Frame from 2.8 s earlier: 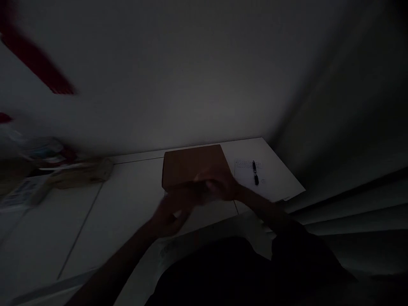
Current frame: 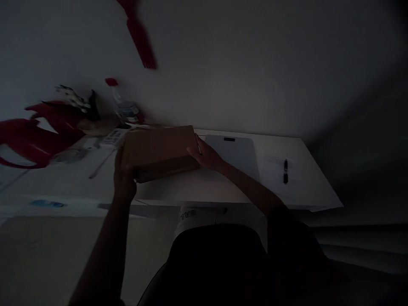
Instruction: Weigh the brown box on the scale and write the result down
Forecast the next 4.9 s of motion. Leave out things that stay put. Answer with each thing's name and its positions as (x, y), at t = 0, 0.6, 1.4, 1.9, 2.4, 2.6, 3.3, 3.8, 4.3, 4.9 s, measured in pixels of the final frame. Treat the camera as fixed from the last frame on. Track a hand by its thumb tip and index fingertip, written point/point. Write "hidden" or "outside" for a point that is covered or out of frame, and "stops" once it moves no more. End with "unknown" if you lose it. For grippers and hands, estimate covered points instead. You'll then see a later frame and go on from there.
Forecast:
brown cardboard box: (161, 152) (150, 160) (149, 162) (157, 160) (225, 157) stops
black pen: (286, 172) (286, 172) (286, 172) (286, 172) (286, 172) (286, 172) (285, 174) (285, 163) (305, 160) (310, 165)
left hand: (133, 164)/(120, 147) (124, 173)/(111, 157) (125, 176)/(111, 161) (123, 175)/(107, 153) unknown
right hand: (186, 149)/(190, 133) (177, 154)/(181, 138) (176, 157)/(182, 141) (180, 156)/(189, 137) (236, 157)/(238, 163) (265, 153)/(265, 158) (283, 158)/(283, 163) (286, 162)/(282, 156) (300, 154)/(300, 157) (293, 160)/(293, 166)

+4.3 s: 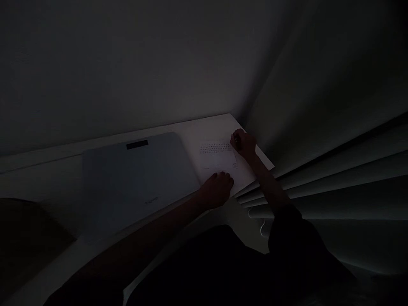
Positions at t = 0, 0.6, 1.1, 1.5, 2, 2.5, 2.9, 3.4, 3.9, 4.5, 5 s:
black pen: (237, 141) (243, 144) (242, 145) (242, 145) (241, 145) (235, 152) (228, 155) (227, 157) stops
left hand: (227, 189)/(229, 184) (226, 189)/(228, 183) (226, 187)/(228, 184) (227, 187)/(228, 184) (227, 187)/(228, 185) (227, 188)/(229, 184) (227, 188)/(227, 185) (229, 188)/(228, 185) (228, 193)/(231, 185) (56, 291)/(57, 268) unknown
right hand: (231, 135)/(233, 137) (227, 144)/(230, 149) (226, 143)/(230, 149) (227, 143)/(231, 149) (227, 144)/(230, 150) (229, 142)/(229, 139) (230, 149)/(223, 144) (229, 150)/(222, 148) (228, 146)/(224, 145) (208, 144)/(209, 139) outside/(42, 187)

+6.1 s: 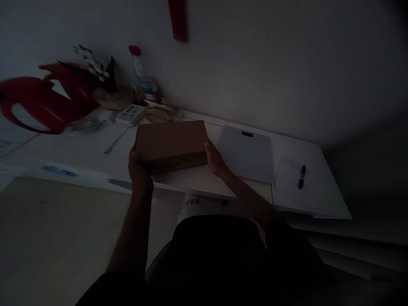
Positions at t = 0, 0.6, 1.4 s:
brown cardboard box: (171, 145) (187, 135) (258, 143)
left hand: (137, 152)/(141, 144) (150, 140)/(155, 132) (234, 137)/(233, 131)
right hand: (206, 141)/(200, 136) (229, 134)/(217, 127) (294, 152)/(278, 145)

